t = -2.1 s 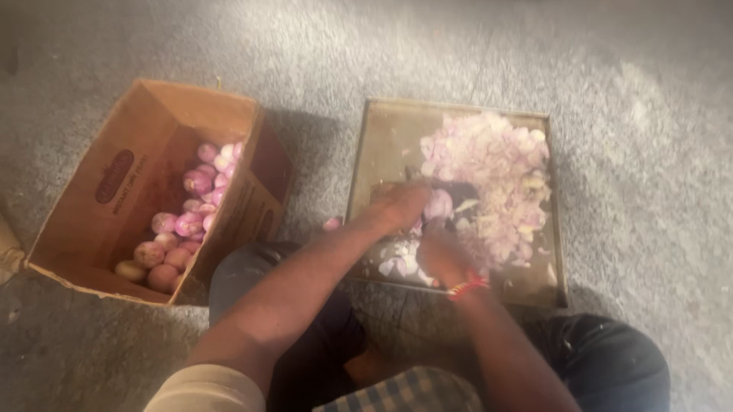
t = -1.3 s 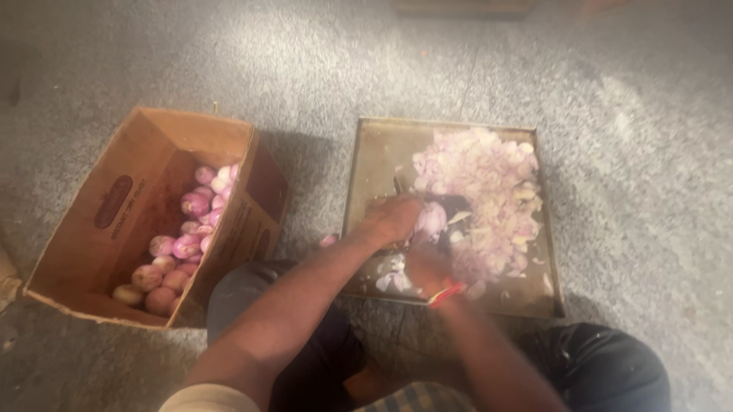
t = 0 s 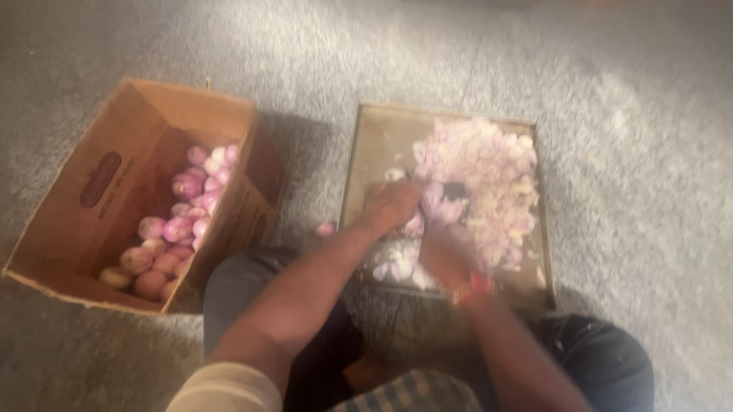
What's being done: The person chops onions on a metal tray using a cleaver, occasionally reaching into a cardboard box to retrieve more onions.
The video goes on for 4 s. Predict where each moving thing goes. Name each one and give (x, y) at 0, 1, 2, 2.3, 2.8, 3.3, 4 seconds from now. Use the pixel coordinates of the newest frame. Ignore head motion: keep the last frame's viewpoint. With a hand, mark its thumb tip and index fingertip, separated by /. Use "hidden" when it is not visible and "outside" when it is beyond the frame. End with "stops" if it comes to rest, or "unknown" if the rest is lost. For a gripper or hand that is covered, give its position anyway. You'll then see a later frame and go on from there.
dark-bladed cleaver: (421, 217) (413, 215) (410, 216) (410, 218) (449, 227) (425, 243) (426, 239)
small peeled red onion: (326, 230) (326, 230) (326, 230) (326, 230) (326, 230) (358, 229) (406, 227)
left hand: (416, 191)/(429, 182) (414, 194)/(417, 195) (404, 204)/(407, 204) (389, 175)/(390, 174) (396, 247)/(417, 183) (341, 245)/(332, 232) (408, 238)/(404, 222)
right hand: (431, 239)/(436, 231) (413, 249)/(419, 242) (414, 245)/(425, 231) (429, 263)/(433, 248) (471, 270)/(472, 236) (437, 296)/(449, 267) (428, 286)/(443, 261)

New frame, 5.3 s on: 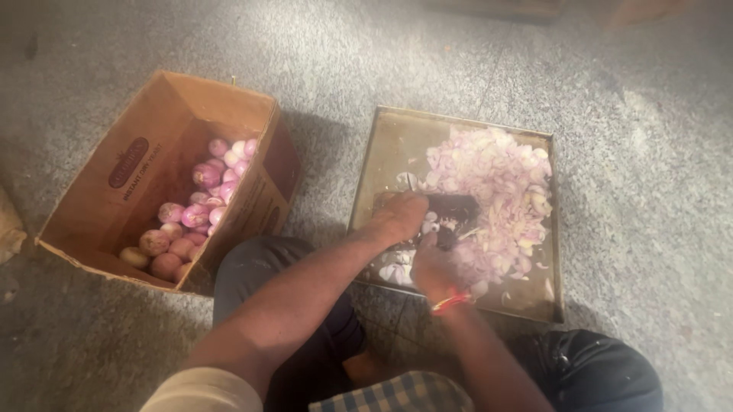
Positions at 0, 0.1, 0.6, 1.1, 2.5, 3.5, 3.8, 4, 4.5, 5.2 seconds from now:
dark-bladed cleaver: (418, 213) (420, 215) (423, 216) (439, 225) (422, 212) (418, 217) (420, 217) (421, 211) stops
left hand: (419, 211)/(420, 211) (415, 216)/(415, 212) (419, 219)/(418, 218) (426, 226)/(425, 214) (419, 213)/(423, 212) (420, 215)/(420, 218) (417, 208)/(419, 211) (416, 209)/(420, 210) (415, 209)/(416, 210) (414, 218)/(412, 208)
right hand: (424, 252)/(436, 231) (430, 255)/(440, 238) (426, 254)/(440, 234) (434, 278)/(456, 248) (433, 249)/(439, 240) (422, 250)/(435, 232) (423, 260)/(438, 232) (429, 251)/(437, 236) (426, 251)/(437, 228) (420, 249)/(436, 225)

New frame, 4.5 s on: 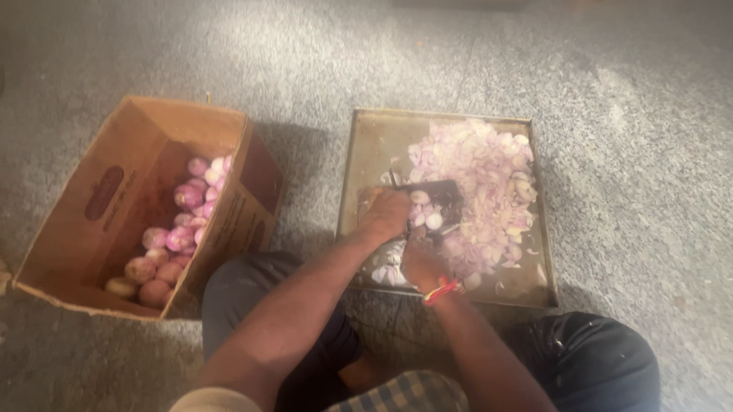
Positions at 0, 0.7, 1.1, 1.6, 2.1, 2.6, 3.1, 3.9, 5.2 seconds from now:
dark-bladed cleaver: (404, 211) (409, 211) (411, 218) (398, 221) (485, 224) (547, 219) (562, 222) (540, 218) (524, 223)
pile of sliced onions: (475, 187) (475, 187) (475, 187) (475, 187) (475, 187) (487, 199) (490, 187) (483, 176) (476, 174)
left hand: (402, 210)/(403, 210) (402, 219)/(399, 210) (403, 205)/(407, 206) (382, 180)/(381, 170) (381, 243)/(405, 185) (418, 280)/(404, 259) (478, 255)/(456, 220) (493, 209)/(499, 193) (413, 233)/(421, 183)
right hand: (417, 251)/(426, 227) (411, 250)/(424, 224) (422, 258)/(430, 235) (420, 253)/(425, 240) (482, 280)/(509, 255) (528, 272)/(537, 263) (540, 269)/(549, 255) (517, 265)/(525, 263) (510, 269)/(514, 263)

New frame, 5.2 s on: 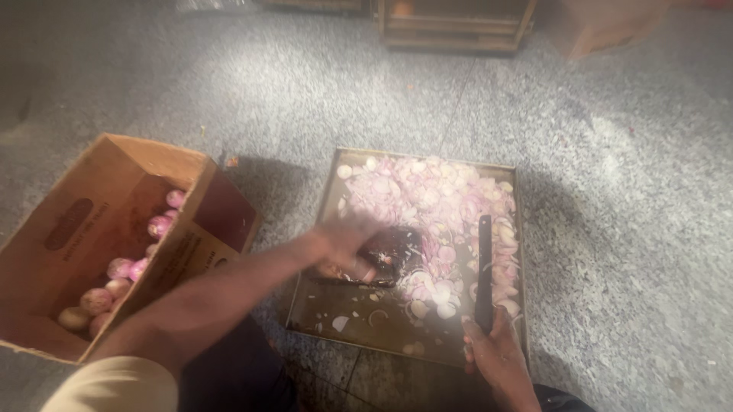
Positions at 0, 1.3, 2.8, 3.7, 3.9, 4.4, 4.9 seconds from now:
dark-bladed cleaver: (484, 272) (473, 266) (452, 287) (414, 294) (413, 297) stops
small dark wooden cutting board: (369, 255) (398, 263) (393, 263) stops
left hand: (372, 274)/(387, 222) (461, 200)/(455, 175) (351, 274)/(359, 223) (177, 266)/(178, 259) (183, 260)/(184, 253) (182, 265)/(186, 262) (181, 253)/(193, 244)
right hand: (465, 321)/(473, 315) (455, 314)/(471, 308) (431, 323)/(447, 310) (407, 343)/(425, 329) (406, 342)/(420, 330) (397, 348)/(418, 324) (401, 340)/(415, 319)

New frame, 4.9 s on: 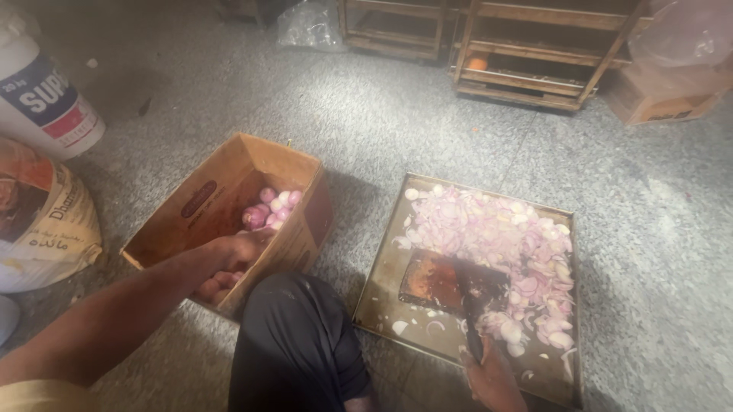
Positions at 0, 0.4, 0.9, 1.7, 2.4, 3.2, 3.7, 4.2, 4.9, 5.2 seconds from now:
handful of three peeled onions: (254, 243) (244, 221) (373, 231) (360, 259) stops
handful of small peeled onions: hidden hidden hidden hidden hidden hidden (276, 175) (356, 235) (366, 230) (366, 230)
left hand: (276, 246)/(282, 242) (258, 234)/(266, 199) (382, 233)/(382, 213) (373, 248)/(366, 244) (249, 258)/(254, 252) (259, 287)/(255, 287) (295, 176)/(287, 171) (386, 243)/(380, 228) (277, 188)/(275, 187) (256, 283)/(251, 286)
right hand: (462, 349)/(473, 334) (463, 345)/(471, 329) (470, 356)/(479, 347) (471, 352)/(477, 337) (469, 357)/(477, 346) (471, 358)/(479, 346) (470, 353)/(477, 341) (457, 357)/(469, 343) (457, 348)/(464, 346) (459, 359)/(464, 353)

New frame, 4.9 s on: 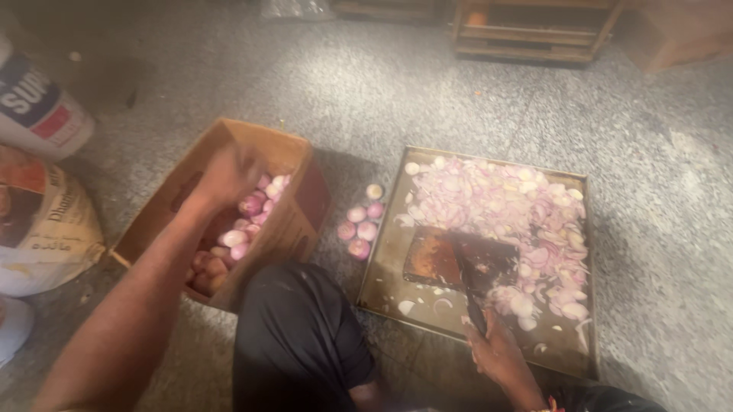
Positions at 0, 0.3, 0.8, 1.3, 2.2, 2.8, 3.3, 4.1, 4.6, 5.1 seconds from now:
dark-bladed cleaver: (468, 288) (467, 289) (458, 293) (486, 286) (469, 288) (465, 280) (456, 258) (451, 257) stops
peeled pink onion: hidden hidden hidden (406, 209) (443, 267) (454, 263) (457, 265) (455, 263) (455, 265) (452, 269)
left hand: (265, 171)/(263, 170) (257, 269)/(253, 272) (217, 289)/(223, 286) (420, 229)/(418, 200) (445, 275)/(443, 259) (456, 267)/(455, 263) (456, 264)/(454, 259) (449, 262)/(451, 265) (450, 265)/(449, 264) (452, 267)/(452, 263)
right hand: (464, 323)/(472, 320) (467, 334)/(473, 327) (463, 336)/(471, 330) (480, 326)/(496, 308) (466, 329)/(481, 314) (475, 319)/(480, 304) (462, 302)/(470, 292) (454, 299)/(464, 284) (456, 298)/(470, 280) (451, 303)/(467, 285)

